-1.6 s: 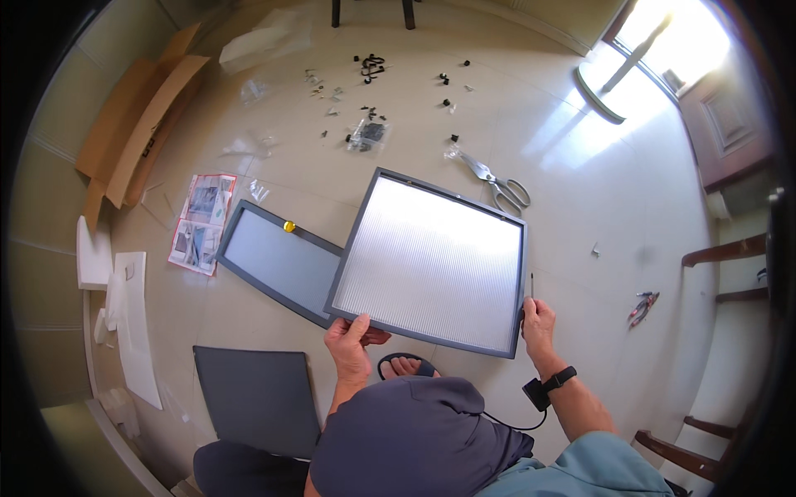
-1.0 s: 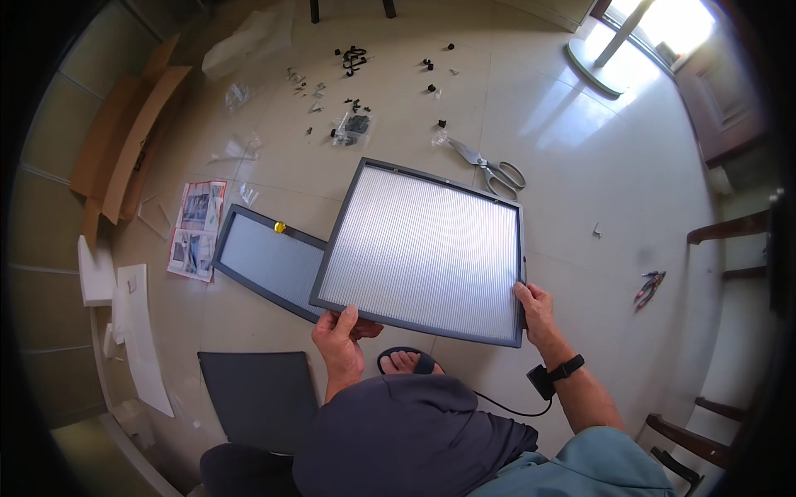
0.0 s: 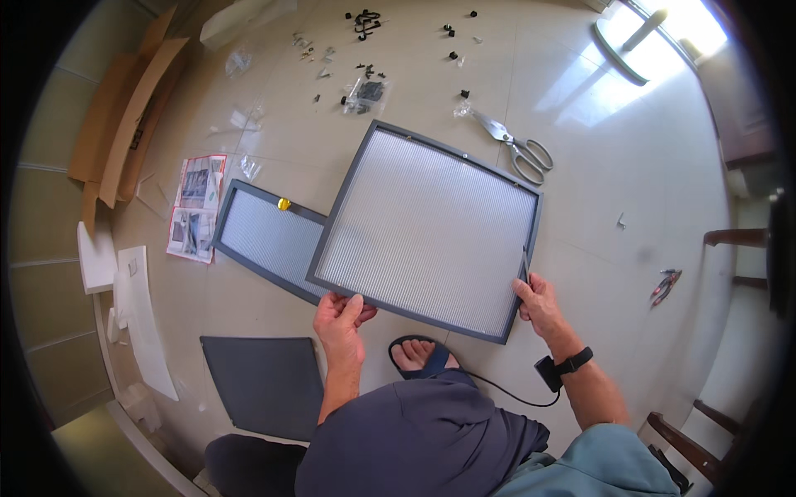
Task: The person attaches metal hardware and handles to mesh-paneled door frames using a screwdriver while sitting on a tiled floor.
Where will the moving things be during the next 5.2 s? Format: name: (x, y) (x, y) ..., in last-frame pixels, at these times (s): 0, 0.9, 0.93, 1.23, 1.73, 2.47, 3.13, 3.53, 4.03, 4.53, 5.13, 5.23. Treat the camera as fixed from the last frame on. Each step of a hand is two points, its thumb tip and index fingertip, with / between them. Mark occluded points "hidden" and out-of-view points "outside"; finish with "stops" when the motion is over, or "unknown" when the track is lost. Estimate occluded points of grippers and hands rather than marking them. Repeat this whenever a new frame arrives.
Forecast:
large square mesh door with gold knob: (429, 231) (426, 228) (425, 228) (427, 228) (426, 224) (422, 219) (193, 308) (219, 409) (257, 427) (271, 419) (268, 404) (272, 395)
red-handled screwdriver: (527, 272) (527, 268) (526, 267) (527, 270) (528, 260) (544, 240) (258, 286) (276, 393) (318, 422) (337, 419) (338, 386) (341, 384)
left hand: (355, 294)/(351, 286) (355, 290)/(352, 289) (356, 291)/(352, 289) (363, 301)/(353, 290) (358, 302)/(349, 291) (367, 288)/(361, 285) (215, 381)/(227, 363) (224, 416)/(236, 389) (234, 411)/(238, 384) (247, 441)/(246, 413) (256, 460)/(255, 440) (274, 442)/(269, 433)
right hand: (516, 280)/(515, 286) (518, 276)/(519, 285) (517, 277)/(518, 286) (514, 283)/(515, 291) (515, 271)/(512, 277) (530, 251)/(527, 255) (261, 300)/(254, 290) (277, 384)/(248, 379) (318, 402)/(292, 401) (335, 402)/(317, 404) (334, 370)/(322, 372) (337, 368)/(327, 369)

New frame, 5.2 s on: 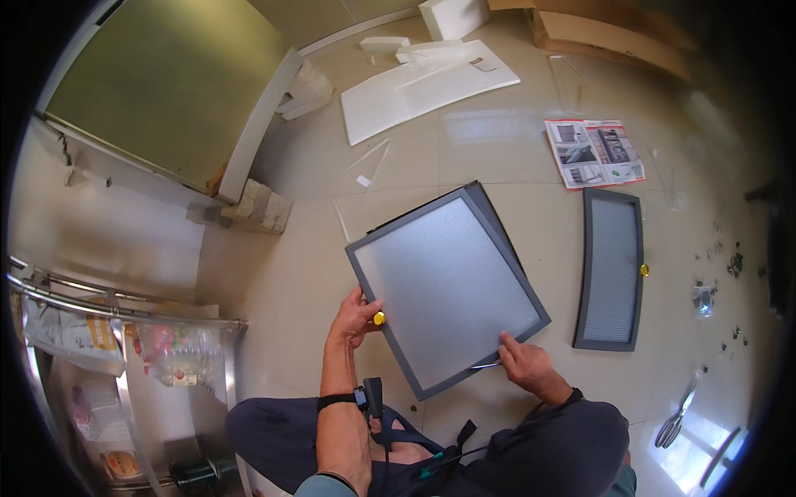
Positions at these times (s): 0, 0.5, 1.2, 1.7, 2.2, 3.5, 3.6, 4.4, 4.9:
large square mesh door with gold knob: (445, 288) (450, 279) (454, 276) (450, 280) (452, 277) (450, 267) (456, 264) (382, 274) (386, 273)
red-handled screwdriver: (493, 364) (481, 359) (484, 355) (551, 334) (552, 308) (553, 305) (555, 305) (641, 338) (625, 325)
left hand: (378, 298)/(376, 282) (392, 301)/(389, 282) (389, 296)/(385, 290) (383, 298)/(380, 299) (395, 303)/(387, 303) (393, 286)/(385, 273) (396, 278)/(387, 264) (324, 280)/(321, 273) (318, 277)/(317, 276)
right hand: (508, 356)/(507, 347) (497, 356)/(495, 347) (502, 354)/(500, 347) (546, 341)/(552, 335) (545, 316)/(548, 320) (544, 314)/(546, 322) (545, 314)/(547, 322) (631, 343)/(638, 341) (621, 336)/(626, 338)

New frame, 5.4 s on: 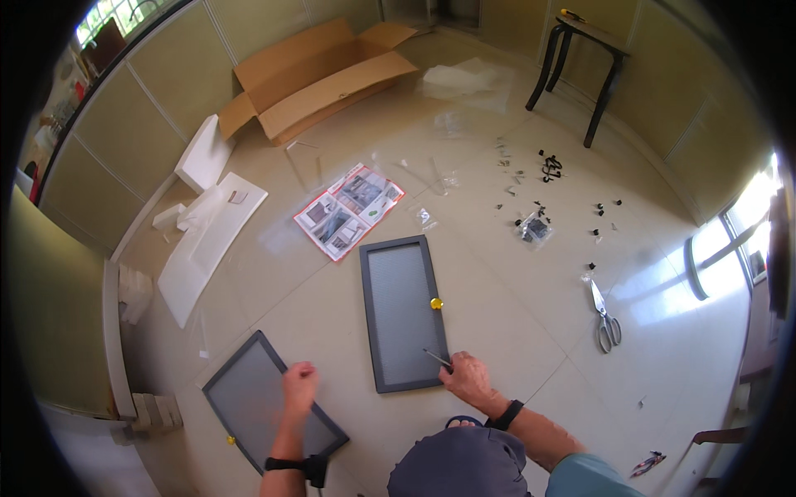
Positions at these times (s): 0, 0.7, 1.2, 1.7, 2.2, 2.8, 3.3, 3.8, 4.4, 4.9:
narrow mesh door with gold knob: (402, 313) (403, 313) (396, 310) (384, 313) (394, 328) stops
narrow dark gray tray: hidden hidden hidden hidden hidden hidden (411, 376) (413, 382) (417, 393) (407, 335)
red-handled screwdriver: (442, 362) (440, 360) (437, 361) (415, 368) (437, 361) (434, 366) (431, 362) (435, 355) (433, 356) (448, 356)
left hand: (313, 373)/(309, 365) (377, 369)/(367, 366) (371, 369)/(363, 365) (371, 379)/(367, 370) (355, 384)/(351, 379) (426, 337)/(415, 325) (418, 335)/(411, 329) (414, 337)/(408, 333) (423, 345)/(418, 339) (391, 322)/(390, 318)
right hand: (445, 367)/(456, 366) (440, 369)/(450, 367) (430, 376)/(444, 377) (416, 372)/(425, 381) (430, 373)/(433, 372) (428, 378)/(430, 367) (424, 370)/(422, 369) (424, 361)/(419, 364) (427, 364)/(428, 372) (440, 365)/(433, 368)

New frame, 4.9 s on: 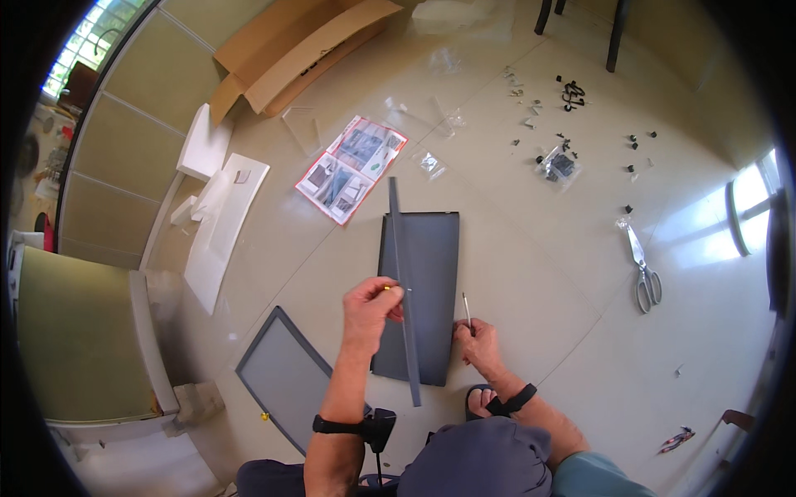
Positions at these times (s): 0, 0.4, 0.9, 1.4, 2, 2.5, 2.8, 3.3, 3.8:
narrow mesh door with gold knob: (403, 291) (366, 307) (368, 309) (322, 296) (268, 307) (313, 239) (352, 205) (378, 216) (392, 208)
narrow dark gray tray: (425, 296) (424, 293) (426, 297) (407, 293) (342, 310) (321, 298) (308, 290) stops
red-handled screwdriver: (469, 317) (470, 312) (467, 313) (442, 302) (382, 302) (435, 268) (504, 178) (537, 184) (563, 198)
left hand: (394, 290)/(395, 286) (334, 310)/(337, 303) (344, 318)/(341, 308) (293, 310)/(289, 297) (228, 311)/(228, 296) (257, 226)/(261, 212) (317, 189)/(319, 185) (361, 201)/(360, 199) (363, 199)/(361, 199)
right hand: (461, 328)/(454, 331) (462, 323)/(458, 327) (456, 322)/(458, 329) (443, 315)/(449, 315) (393, 316)/(392, 311) (450, 281)/(451, 278) (519, 188)/(523, 188) (560, 198)/(563, 195) (563, 197)/(562, 198)

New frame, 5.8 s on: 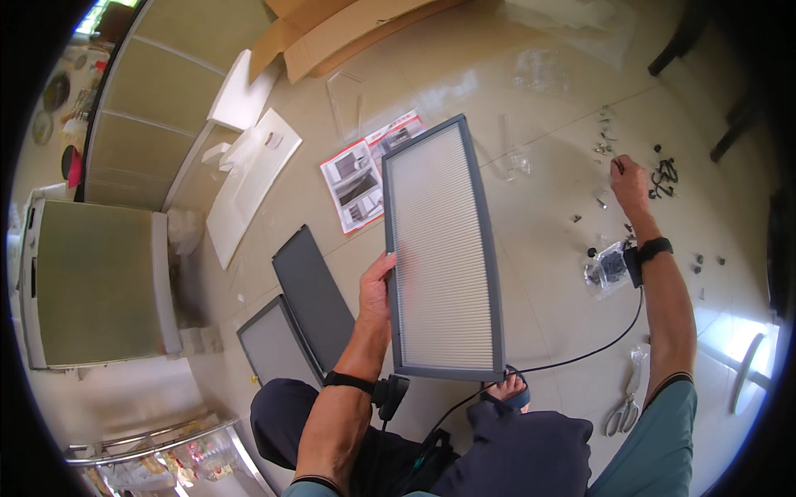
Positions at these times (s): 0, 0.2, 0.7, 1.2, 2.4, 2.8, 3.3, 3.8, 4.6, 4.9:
narrow mesh door with gold knob: (442, 251) (424, 260) (440, 261) (461, 276) (491, 268) (493, 268) (477, 275) (476, 279) (466, 279) (469, 304)
red-handled screwdriver: (619, 166) (607, 166) (593, 156) (589, 152) (545, 215) (532, 192) (542, 216) (537, 210) (541, 230) (551, 237)
left hand: (397, 250)/(412, 249) (385, 260)/(401, 254) (394, 264)/(405, 256) (426, 278)/(427, 272) (491, 273)/(477, 275) (479, 271)/(462, 268) (457, 284)/(447, 283) (439, 284)/(415, 277) (473, 199)/(444, 199) (464, 213)/(449, 212)
right hand: (610, 162)/(613, 163) (607, 161)/(607, 160) (599, 164)/(601, 164) (595, 164)/(595, 163) (532, 226)/(527, 235) (515, 196)/(510, 202) (533, 208)/(526, 210) (524, 225)/(518, 226) (523, 241)/(522, 245) (530, 248)/(529, 255)

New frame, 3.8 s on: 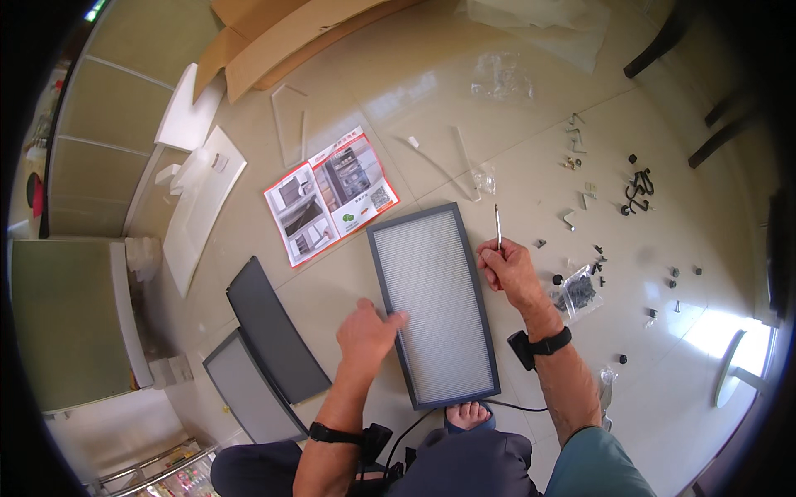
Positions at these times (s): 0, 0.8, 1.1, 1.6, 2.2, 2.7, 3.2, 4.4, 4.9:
narrow mesh door with gold knob: (434, 307) (421, 316) (424, 347) (426, 377) (415, 374) (410, 374) (419, 377) (425, 366) (410, 378)
red-handled screwdriver: (499, 234) (503, 256) (514, 269) (518, 304) (481, 308) (461, 292) (442, 274) (424, 263) (405, 288)
left hand: (395, 315)/(370, 307) (426, 229)/(394, 229) (415, 251)/(398, 248) (399, 264)/(400, 254) (388, 279)/(383, 273) (384, 288)/(381, 281) (393, 296)/(385, 292) (386, 292)/(380, 287) (371, 322)/(388, 293)
right hand: (484, 251)/(479, 252) (484, 269)/(483, 272) (490, 282)/(490, 288) (495, 316)/(494, 321) (459, 323)/(464, 330) (437, 304)/(438, 299) (420, 299)/(423, 295) (412, 288)/(416, 277) (393, 308)/(400, 302)

